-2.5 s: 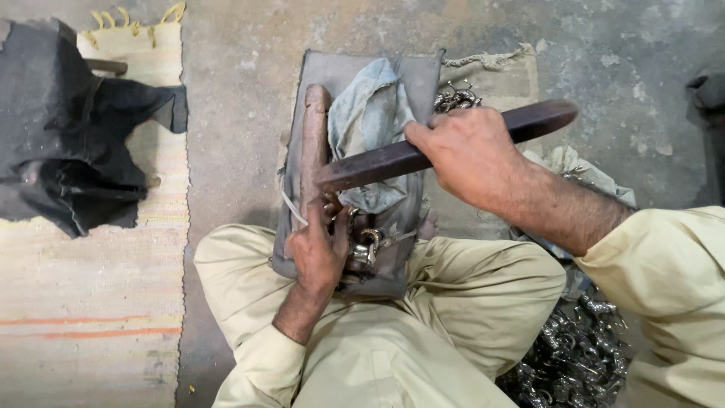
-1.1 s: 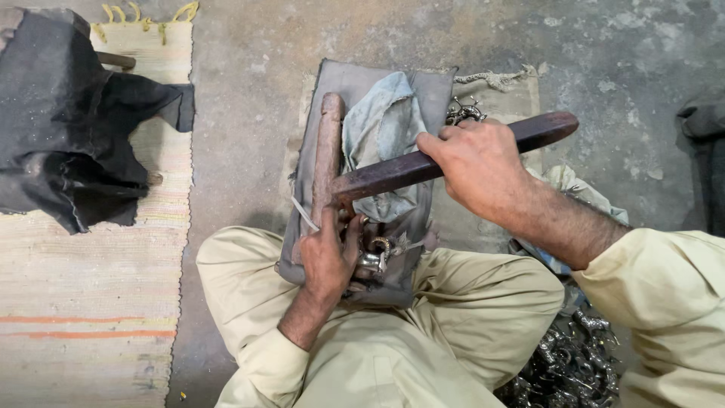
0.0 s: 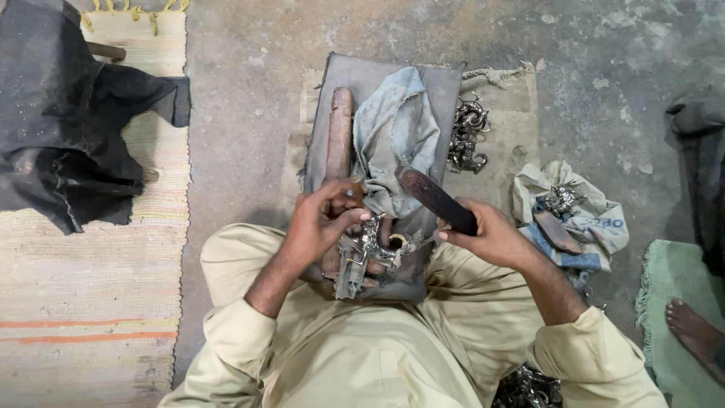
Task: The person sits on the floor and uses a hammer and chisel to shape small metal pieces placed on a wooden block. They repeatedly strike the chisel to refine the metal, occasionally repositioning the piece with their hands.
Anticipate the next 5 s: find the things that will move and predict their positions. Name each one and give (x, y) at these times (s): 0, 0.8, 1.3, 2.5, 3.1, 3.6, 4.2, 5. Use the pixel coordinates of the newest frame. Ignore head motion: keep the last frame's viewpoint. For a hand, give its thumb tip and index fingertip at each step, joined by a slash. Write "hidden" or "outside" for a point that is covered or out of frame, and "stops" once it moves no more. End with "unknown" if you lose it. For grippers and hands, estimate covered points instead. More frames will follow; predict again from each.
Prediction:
dark wooden striking bar: (451, 211) (460, 180) (477, 162) (483, 165) (434, 136) (455, 137) (482, 182) (487, 177)
small orange-brown chisel: (357, 197) (356, 218) (361, 216) (362, 216) (353, 205) (359, 203) (381, 211) (379, 207)
left hand: (365, 212)/(359, 186) (374, 218)/(358, 209) (376, 218)/(361, 206) (375, 220)/(364, 207) (369, 211)/(352, 196) (374, 213)/(356, 195) (385, 222)/(378, 202) (380, 221)/(374, 195)
right hand: (441, 238)/(445, 228) (455, 183)/(446, 166) (459, 168)/(448, 153) (469, 177)/(453, 153) (440, 155)/(433, 124) (446, 142)/(436, 122) (480, 194)/(467, 169) (477, 183)/(472, 164)

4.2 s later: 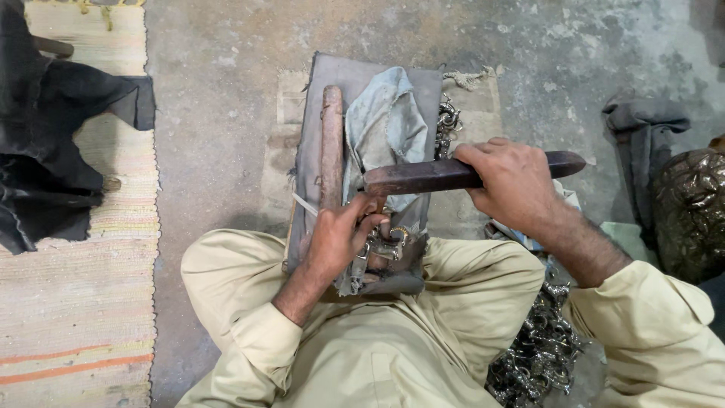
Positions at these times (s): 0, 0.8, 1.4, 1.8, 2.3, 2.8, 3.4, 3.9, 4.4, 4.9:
dark wooden striking bar: (473, 173) (478, 169) (474, 169) (478, 175) (461, 191) (461, 198) (466, 196) (463, 211) (477, 195) (483, 195)
small orange-brown chisel: (377, 206) (375, 203) (376, 205) (378, 213) (383, 193) (395, 205) (394, 209) (394, 209) (394, 212) (393, 216)
left hand: (381, 217)/(374, 197) (376, 217)/(369, 191) (376, 218)/(374, 192) (375, 223)/(371, 205) (381, 211)/(385, 180) (388, 220)/(399, 190) (384, 225)/(397, 197) (382, 224)/(399, 196) (382, 227)/(396, 198) (380, 230)/(395, 203)
right hand: (472, 184)/(459, 162) (469, 174)/(464, 157) (478, 179)/(471, 160) (483, 178)/(474, 161) (454, 217)/(455, 207) (447, 216)/(456, 208) (456, 215)/(463, 202) (460, 216)/(465, 201) (463, 220)/(469, 206) (465, 215)/(473, 206)

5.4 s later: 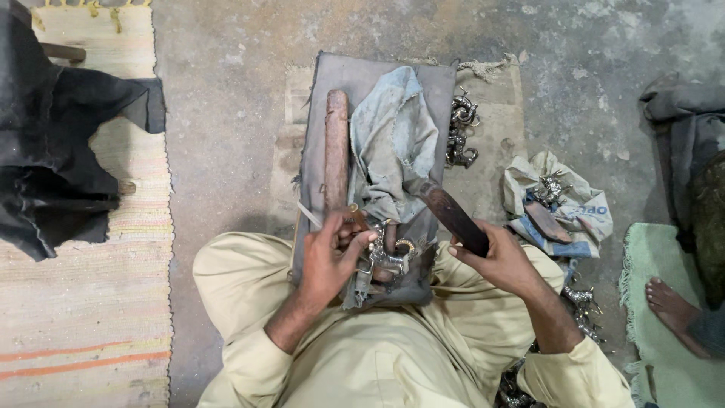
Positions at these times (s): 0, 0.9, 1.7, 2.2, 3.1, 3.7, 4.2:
dark wooden striking bar: (464, 228) (481, 170) (469, 161) (457, 150) (465, 180) (484, 151) (477, 161)
right hand: (448, 251)/(455, 242) (473, 177)/(458, 160) (477, 179)/(458, 157) (465, 168)/(449, 143) (463, 192)/(446, 168) (478, 160)/(456, 146) (460, 171)/(448, 150)

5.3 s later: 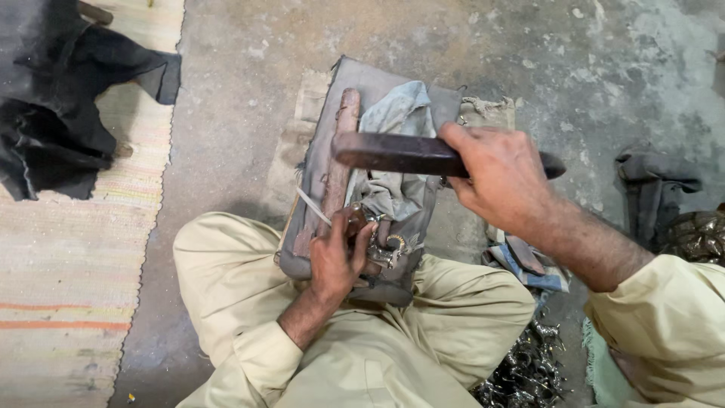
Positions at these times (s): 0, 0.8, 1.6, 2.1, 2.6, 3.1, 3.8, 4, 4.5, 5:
dark wooden striking bar: (447, 158) (459, 172) (461, 204) (459, 224) (465, 185) (475, 187) (467, 188) (466, 185) (465, 187) (479, 198)
small orange-brown chisel: (355, 223) (346, 227) (331, 208) (365, 223) (360, 218) (361, 220) (362, 218) (361, 216) (363, 216) (353, 213)
left hand: (371, 225)/(353, 211) (367, 228)/(348, 212) (345, 219)/(337, 199) (371, 235)/(364, 210) (370, 230)/(360, 213) (371, 229)/(360, 207) (369, 228)/(362, 204) (369, 228)/(362, 204) (370, 229)/(367, 205) (361, 223)/(351, 202)
right hand: (456, 176)/(442, 155) (458, 180)/(441, 159) (454, 227)/(467, 214) (449, 232)/(457, 215) (467, 196)/(457, 178) (470, 197)/(457, 173) (465, 196)/(454, 175) (465, 194)/(456, 171) (464, 195)/(458, 173) (474, 212)/(459, 183)

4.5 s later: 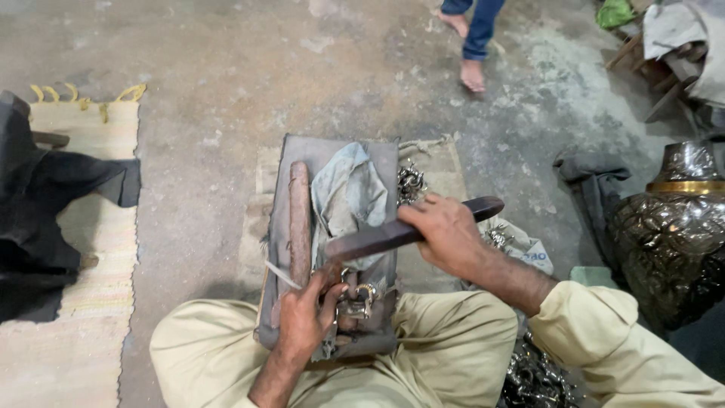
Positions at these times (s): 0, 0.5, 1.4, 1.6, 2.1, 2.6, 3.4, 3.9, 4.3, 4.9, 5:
dark wooden striking bar: (415, 229) (431, 236) (417, 221) (416, 220) (414, 221) (403, 214) (410, 216) (384, 206) (395, 213) (416, 237) (432, 249)
small orange-brown chisel: (332, 275) (322, 275) (330, 277) (332, 275) (334, 275) (331, 276) (334, 276) (328, 283) (329, 280) (299, 280) (296, 278)
left hand: (341, 287)/(333, 264) (332, 282)/(319, 264) (343, 285)/(326, 266) (344, 286)/(327, 265) (344, 286)/(329, 261) (342, 288)/(325, 266) (343, 288)/(328, 264) (339, 290)/(322, 272) (341, 287)/(323, 268) (312, 289)/(302, 270) (309, 289)/(297, 268)
right hand: (416, 236)/(405, 218) (430, 249)/(411, 226) (415, 232)/(397, 216) (415, 230)/(397, 215) (413, 228)/(396, 211) (404, 228)/(387, 211) (408, 226)/(389, 209) (391, 217)/(376, 199) (397, 219)/(380, 207) (424, 256)/(424, 241) (424, 278)/(429, 269)

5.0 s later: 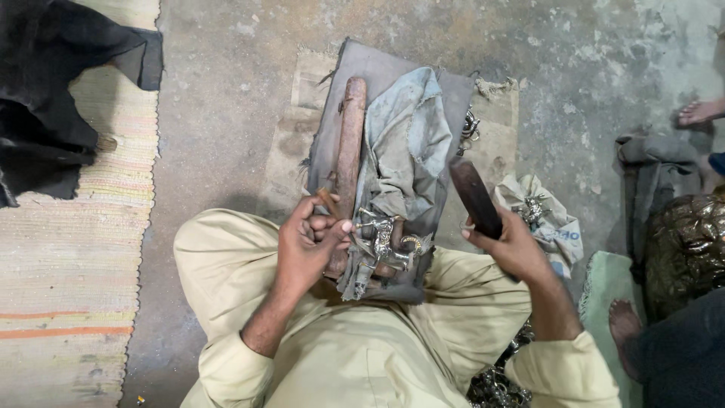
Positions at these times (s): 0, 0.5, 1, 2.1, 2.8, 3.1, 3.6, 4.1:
dark wooden striking bar: (480, 206) (453, 294) (477, 199) (485, 195) (482, 225) (457, 270) stops
small orange-brown chisel: (333, 209) (383, 225) (366, 230) (365, 229) (338, 218) (394, 221) (411, 239) (407, 240)
left hand: (346, 224)/(336, 198) (385, 242)/(381, 208) (379, 242)/(363, 216) (379, 241)/(364, 222) (351, 228)/(342, 205) (387, 239)/(400, 208) (394, 256)/(416, 229) (394, 256)/(412, 229)
right hand: (463, 235)/(470, 226) (436, 294)/(438, 288) (461, 214)/(474, 196) (479, 203)/(464, 178) (483, 239)/(479, 218) (436, 281)/(438, 265) (435, 292)/(449, 275) (457, 287)/(470, 260)

